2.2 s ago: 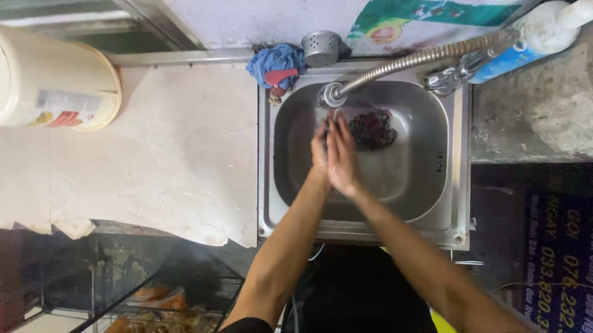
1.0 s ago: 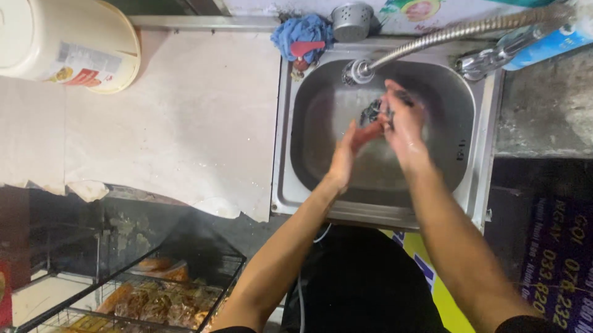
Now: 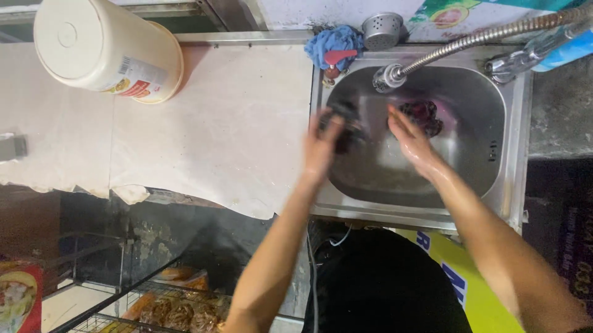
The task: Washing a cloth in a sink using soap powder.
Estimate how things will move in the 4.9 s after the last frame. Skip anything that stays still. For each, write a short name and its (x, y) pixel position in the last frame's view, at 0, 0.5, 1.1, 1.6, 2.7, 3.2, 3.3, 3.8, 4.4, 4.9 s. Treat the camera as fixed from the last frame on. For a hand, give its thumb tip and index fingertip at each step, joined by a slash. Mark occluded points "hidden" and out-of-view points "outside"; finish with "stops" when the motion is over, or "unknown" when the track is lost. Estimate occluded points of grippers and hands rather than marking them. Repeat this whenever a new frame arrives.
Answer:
dark cloth with orange print: (343, 128) (247, 100) stops
checkered cloth with red stripe: (421, 118) (404, 132) (412, 138) (421, 118) (428, 147) (417, 129) (426, 103) (392, 129) (411, 133) (393, 111)
left hand: (338, 121)/(330, 110) (364, 137)/(353, 119) (411, 135)/(412, 130) (386, 135)/(388, 119) (432, 137)/(436, 133) (378, 113)/(382, 104) (378, 82)/(389, 64) (372, 177)/(370, 173) (397, 119)/(404, 128) (382, 105)/(395, 104)
right hand: (394, 121)/(389, 108) (409, 124)/(406, 130) (440, 118)/(430, 111) (456, 110)/(441, 115) (429, 150)/(432, 109) (449, 107)/(454, 94) (468, 94)/(476, 73) (412, 172)/(400, 159) (417, 108)/(403, 116) (401, 128)/(407, 122)

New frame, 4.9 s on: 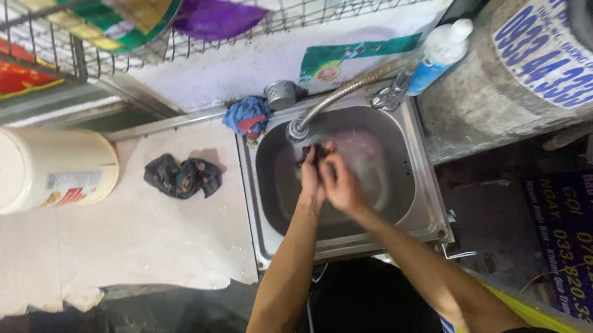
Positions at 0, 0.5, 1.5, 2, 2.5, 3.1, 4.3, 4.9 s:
checkered cloth with red stripe: (316, 157) (310, 170) (333, 181) (312, 163) (304, 176) (307, 164) (316, 187) (327, 169)
left hand: (312, 151)/(322, 147) (324, 160)/(335, 157) (338, 188)/(336, 180) (320, 180)/(312, 167) (303, 164)/(316, 165) (305, 158)/(318, 153) (296, 170)/(317, 170) (321, 159)/(330, 153)
right hand: (323, 171)/(327, 165) (318, 156)/(322, 162) (332, 153)/(328, 147) (333, 169)/(328, 147) (309, 182)/(316, 186) (309, 173)/(312, 176) (309, 181)/(308, 168) (312, 162)/(324, 170)

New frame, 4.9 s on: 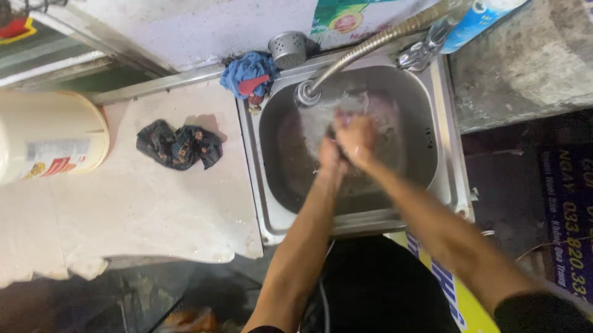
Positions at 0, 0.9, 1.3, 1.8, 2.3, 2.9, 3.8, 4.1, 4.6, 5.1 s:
checkered cloth with red stripe: (337, 141) (332, 137) (341, 138) (356, 139) (348, 141) (343, 136) (334, 142) (339, 166) (358, 124) (357, 126)
left hand: (330, 129)/(340, 123) (313, 128)/(323, 128) (333, 130)/(330, 117) (336, 127)/(339, 119) (330, 145)/(348, 129) (294, 114)/(303, 110) (328, 198)/(326, 194) (335, 163)/(335, 159) (349, 142)/(353, 128) (355, 137)/(363, 97)
right hand: (322, 133)/(335, 143) (343, 111)/(350, 121) (346, 136)/(341, 126) (378, 121)/(371, 118) (354, 151)/(367, 107) (387, 115)/(385, 111) (362, 197)/(360, 188) (345, 176)/(341, 153) (359, 120)/(355, 109) (329, 152)/(342, 116)

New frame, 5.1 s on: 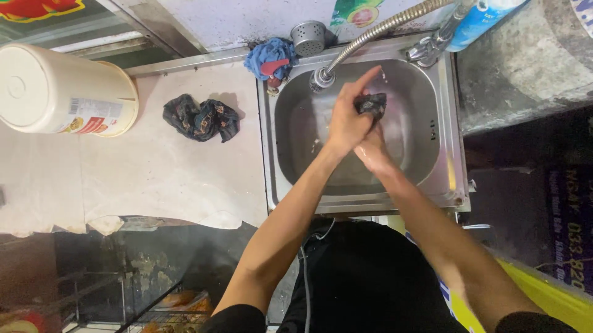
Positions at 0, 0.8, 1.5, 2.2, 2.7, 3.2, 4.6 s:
dark cloth with orange print: (201, 119) (201, 119) (201, 119) (201, 119) (201, 119) (201, 119) (245, 122)
checkered cloth with red stripe: (371, 106) (340, 128) (323, 87) (360, 134) (356, 125) (364, 114) (159, 166)
left hand: (368, 113)/(379, 75) (350, 140)/(349, 137) (336, 103)/(334, 112) (368, 136)/(353, 147) (342, 121)/(337, 120) (364, 101)/(362, 96) (237, 161)/(177, 103)
right hand: (342, 132)/(357, 100) (357, 113)/(348, 106) (356, 106)/(343, 120) (347, 119)/(327, 116) (355, 142)/(362, 142) (356, 133)/(361, 132) (224, 130)/(222, 115)

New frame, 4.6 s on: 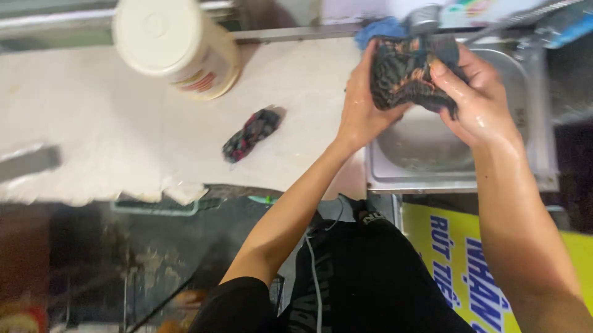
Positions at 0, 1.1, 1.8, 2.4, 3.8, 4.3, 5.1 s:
dark cloth with orange print: (413, 74) (339, 118) stops
round metal drain stopper: hidden hidden (449, 86) (459, 17) stops
faucet spray head on flexible metal hose: (438, 54) (438, 54) (438, 54) (438, 54) (438, 54) (438, 54) (484, 88)
chrome tap lever: (525, 42) (525, 42) (525, 42) (525, 42) (529, 35) (516, 31) (516, 31)
left hand: (409, 109)/(375, 43) (327, 111)/(327, 97) (332, 111)/(330, 96) stops
right hand: (436, 67)/(432, 54) (413, 130)/(411, 116) (447, 93)/(450, 82) (472, 18)/(475, 16) (508, 54)/(559, 25) (463, 60)/(466, 40) (483, 85)/(483, 81)

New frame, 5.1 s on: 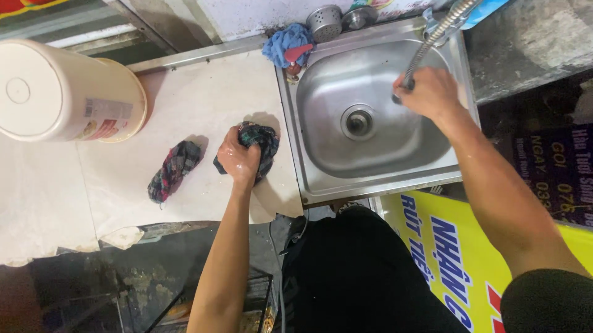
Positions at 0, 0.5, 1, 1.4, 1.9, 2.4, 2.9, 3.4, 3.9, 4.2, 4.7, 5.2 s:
dark cloth with orange print: (256, 148) (256, 148) (257, 147) (257, 146) (257, 145) (264, 134) (357, 94) (354, 111) (408, 92) (372, 100) (345, 114) (354, 119)
checkered cloth with red stripe: (174, 171) (174, 171) (174, 171) (174, 171) (174, 171) (174, 171) (174, 171) (174, 171) (174, 171) (174, 171) (174, 171) (186, 154)
round metal drain stopper: (359, 18) (359, 18) (358, 19) (382, 32) (358, 122) (360, 111) (360, 111) (360, 111) (360, 111) (360, 111) hidden hidden
faucet spray head on flexible metal hose: (402, 90) (355, 103) (378, 95) stops
left hand: (251, 143)/(244, 127) (252, 143)/(244, 127) (251, 143)/(244, 127) (252, 143)/(246, 128) (253, 141)/(247, 126) (259, 126)/(258, 111) (361, 86)/(357, 76) (350, 106)/(348, 103) (391, 79)/(397, 72) (369, 84)/(371, 82) (301, 112)/(297, 104) (194, 168)/(179, 157)
right hand: (398, 89)/(398, 85) (360, 104)/(353, 95) (360, 33)/(361, 7) (384, 44)/(386, 38) (360, 124)/(361, 113) (323, 110)/(317, 112) (364, 99)/(358, 103) (367, 108)/(364, 106) (418, 86)/(409, 86) (383, 90)/(375, 92) (343, 93)/(342, 96) (353, 117)/(353, 111)

